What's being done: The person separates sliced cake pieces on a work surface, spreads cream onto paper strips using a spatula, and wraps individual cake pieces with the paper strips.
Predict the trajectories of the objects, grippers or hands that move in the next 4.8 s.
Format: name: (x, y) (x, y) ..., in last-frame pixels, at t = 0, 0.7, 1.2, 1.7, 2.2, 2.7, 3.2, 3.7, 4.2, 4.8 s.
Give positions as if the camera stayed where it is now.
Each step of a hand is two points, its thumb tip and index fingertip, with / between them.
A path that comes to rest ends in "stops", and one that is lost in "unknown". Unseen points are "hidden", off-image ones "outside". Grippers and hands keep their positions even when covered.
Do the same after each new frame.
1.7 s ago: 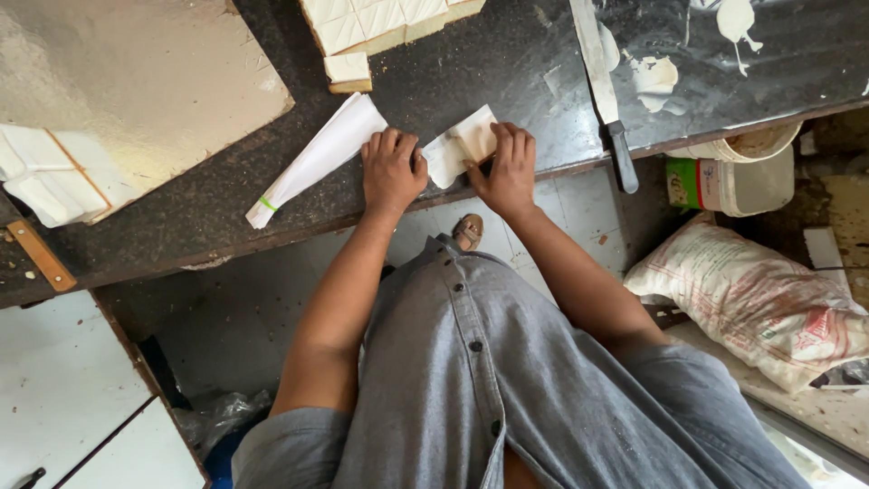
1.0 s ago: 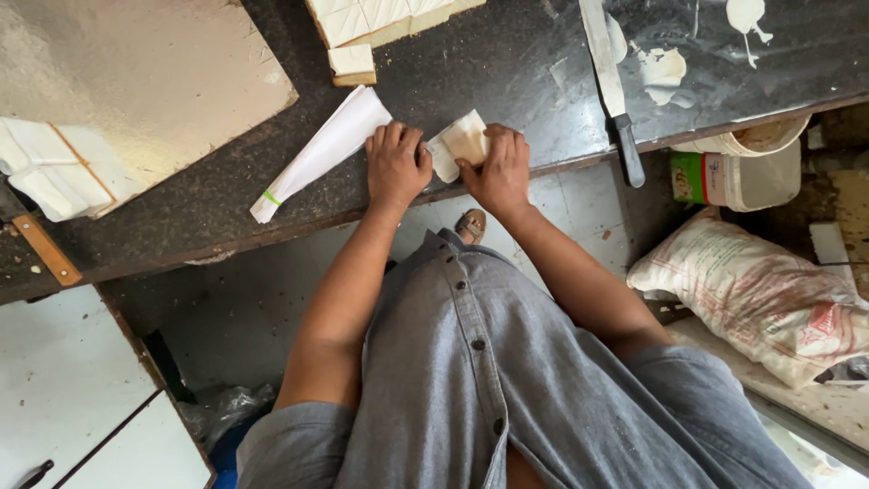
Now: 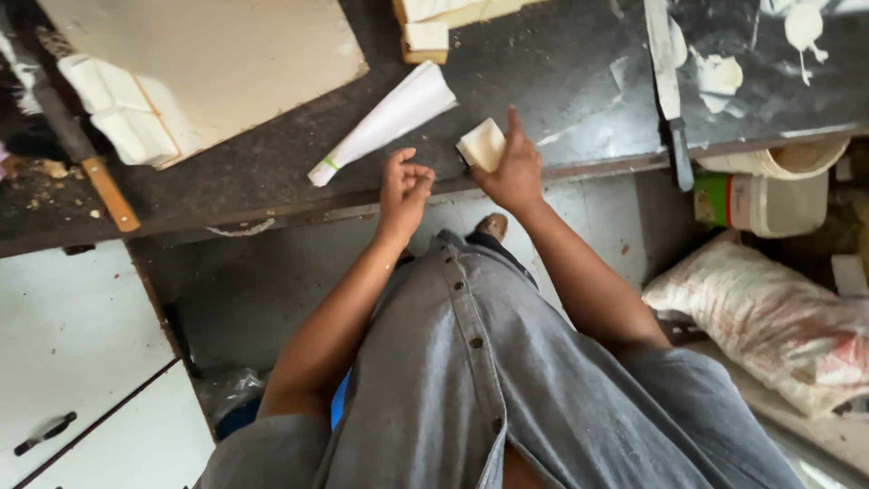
paper-wrapped cake piece: (482, 145) (157, 40) (6, 10) outside outside stops
white paper strip: hidden hidden hidden hidden hidden hidden hidden hidden (464, 133) (412, 158)
metal spatula with black handle: (668, 84) (668, 84) (668, 84) (668, 84) (668, 84) (668, 84) (668, 84) (668, 84) (668, 84) (617, 107)
left hand: (431, 172)/(414, 147) (176, 59)/(108, 33) outside outside/(35, 19) outside/(37, 19) (184, 153)/(185, 93) (314, 159)/(307, 134) (325, 170)/(321, 144) (364, 186)/(360, 152) (420, 136)/(403, 138)
right hand: (472, 171)/(517, 109) (316, 151)/(320, 73) (106, 12)/outside outside outside (204, 171)/(194, 113) (394, 126)/(404, 114) (404, 124)/(408, 116) (533, 137)/(537, 132) (604, 154)/(619, 123)

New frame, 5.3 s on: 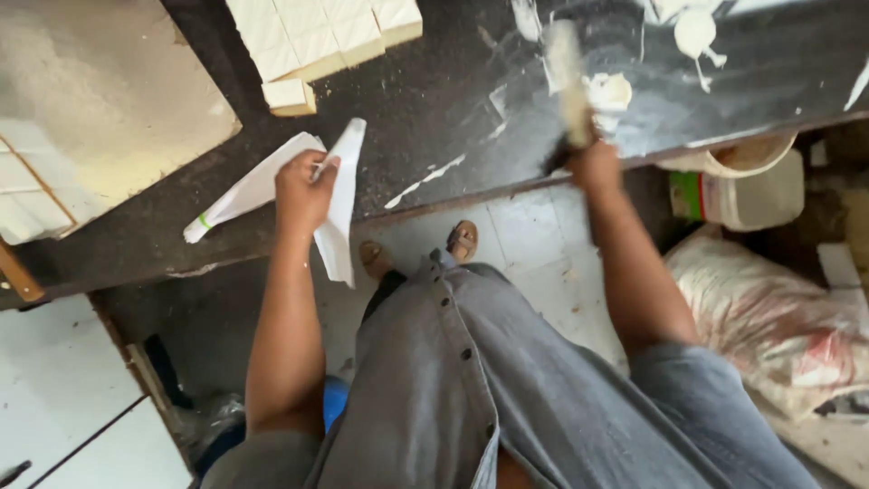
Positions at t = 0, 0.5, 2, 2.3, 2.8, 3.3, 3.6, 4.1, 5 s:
white paper strip: (339, 201) (317, 189) (405, 153) (395, 157) (468, 136) (461, 132) (447, 135) (441, 131) (438, 140)
metal spatula with black handle: (576, 111) (591, 73) (617, 146) (551, 143) (652, 150) (633, 145) (582, 159) (531, 157) (527, 152)
left hand: (336, 160)/(327, 160) (310, 153)/(310, 152) (436, 134)/(437, 128) (442, 153)/(445, 129) (491, 135)/(505, 107) (481, 128)/(496, 103) (469, 137)/(475, 104) (452, 152)/(476, 138) (385, 188)/(385, 178)
right hand: (568, 160)/(581, 156) (578, 92)/(585, 82) (627, 167)/(611, 136) (570, 172)/(555, 137) (652, 160)/(664, 132) (643, 161)/(644, 139) (598, 167)/(587, 178) (541, 176)/(535, 148) (526, 169)/(525, 138)

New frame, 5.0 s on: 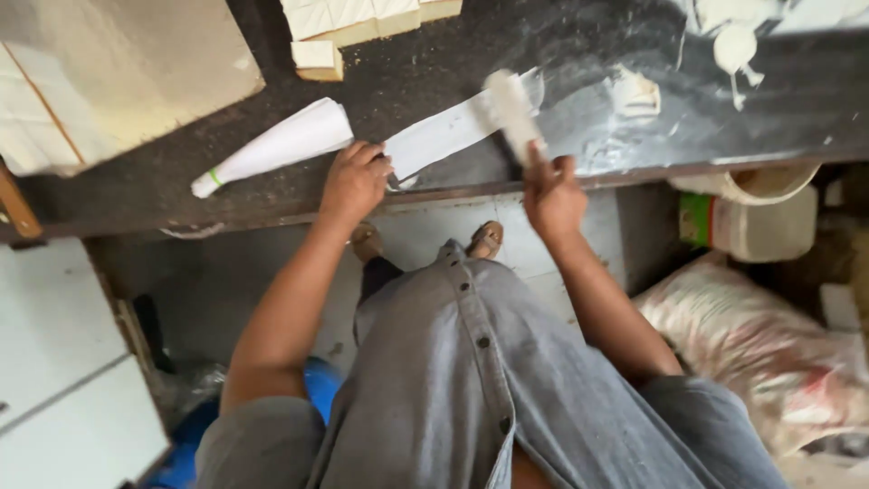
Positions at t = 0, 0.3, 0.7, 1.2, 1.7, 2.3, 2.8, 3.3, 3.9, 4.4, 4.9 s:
white paper strip: (448, 132) (483, 109) (489, 111) (487, 115) (503, 118) (501, 119) (486, 115) (510, 112) (517, 117) (516, 114) (508, 117)
metal spatula with black handle: (535, 160) (479, 203) (476, 207) (520, 178) (626, 139) (615, 104) stops
small frosted cake piece: (316, 60) (316, 60) (316, 60) (316, 60) (316, 60) (316, 60) (349, 37) (611, 68) (608, 70) (599, 72) (580, 74)
left hand: (387, 172)/(389, 162) (407, 164)/(414, 150) (412, 164)/(419, 147) (415, 165)/(419, 149) (425, 164)/(430, 148) (424, 173)/(422, 162) (421, 172)/(424, 146) (440, 160)/(441, 146) stops
right hand: (531, 176)/(535, 145) (467, 212)/(467, 184) (457, 212)/(459, 186) (512, 183)/(514, 156) (621, 133)/(629, 110) (426, 104)/(438, 64) (369, 80)/(379, 47) (592, 94)/(625, 71) (584, 94)/(609, 72) (585, 97)/(600, 92) (550, 108)/(600, 77)

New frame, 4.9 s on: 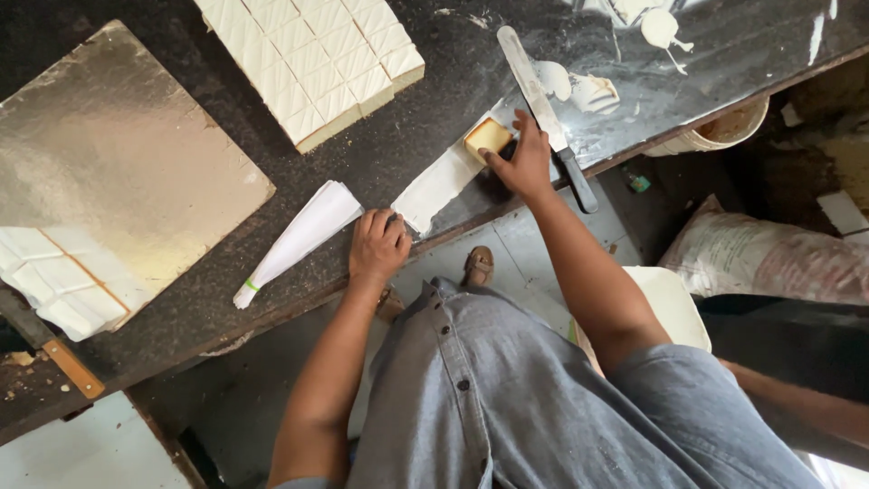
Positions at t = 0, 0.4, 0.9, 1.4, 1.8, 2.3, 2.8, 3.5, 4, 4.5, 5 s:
white paper strip: (448, 177) (448, 176) (449, 174) (453, 172) (451, 180) (439, 188) (433, 191) (423, 198) (418, 202) (412, 204) (407, 208)
small frosted cake piece: (487, 139) (491, 137) (497, 126) (500, 126) (492, 138) (481, 147) (464, 163) (450, 175) (441, 181) (423, 198) (419, 204)
right hand: (483, 155)/(517, 114) (491, 155)/(509, 121) (499, 145)/(510, 120) (506, 138)/(519, 120) (492, 154)/(514, 121) (487, 157)/(498, 137) (461, 185)/(477, 159) (448, 196)/(466, 175) (443, 202)/(453, 178) (425, 227)/(422, 215) (425, 231)/(436, 188)

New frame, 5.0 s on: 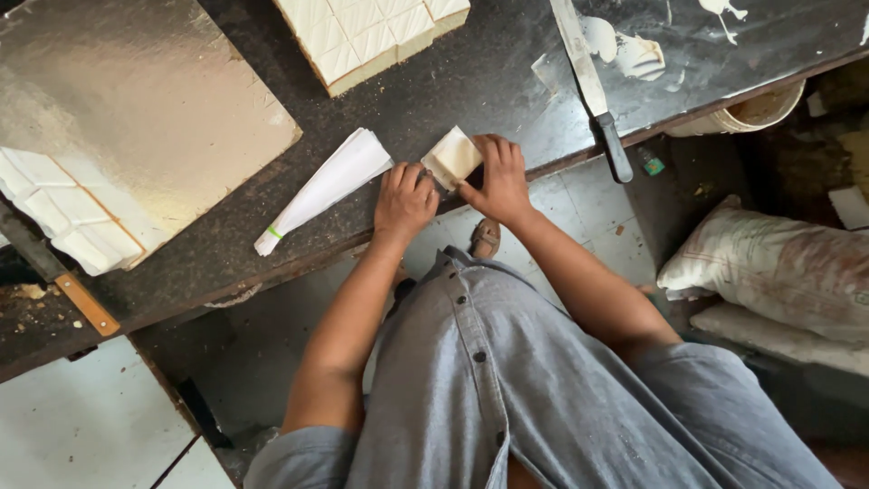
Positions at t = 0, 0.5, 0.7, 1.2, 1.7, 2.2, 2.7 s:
white paper strip: (444, 158) (445, 151) (451, 147) (451, 141) (460, 150) (369, 189) (186, 166)
small frosted cake piece: (456, 155) (456, 150) (461, 146) (455, 148) (464, 155) (371, 191) (187, 167)
left hand: (433, 189)/(428, 177) (436, 187)/(431, 175) (438, 187)/(431, 179) (435, 182)/(430, 176) (434, 196)/(409, 172) (373, 214)/(362, 197) (186, 185)/(125, 139)
right hand: (461, 183)/(479, 137) (455, 177)/(471, 140) (458, 171)/(477, 134) (452, 168)/(470, 142) (465, 166)/(479, 138) (385, 194)/(370, 176) (215, 168)/(181, 141)

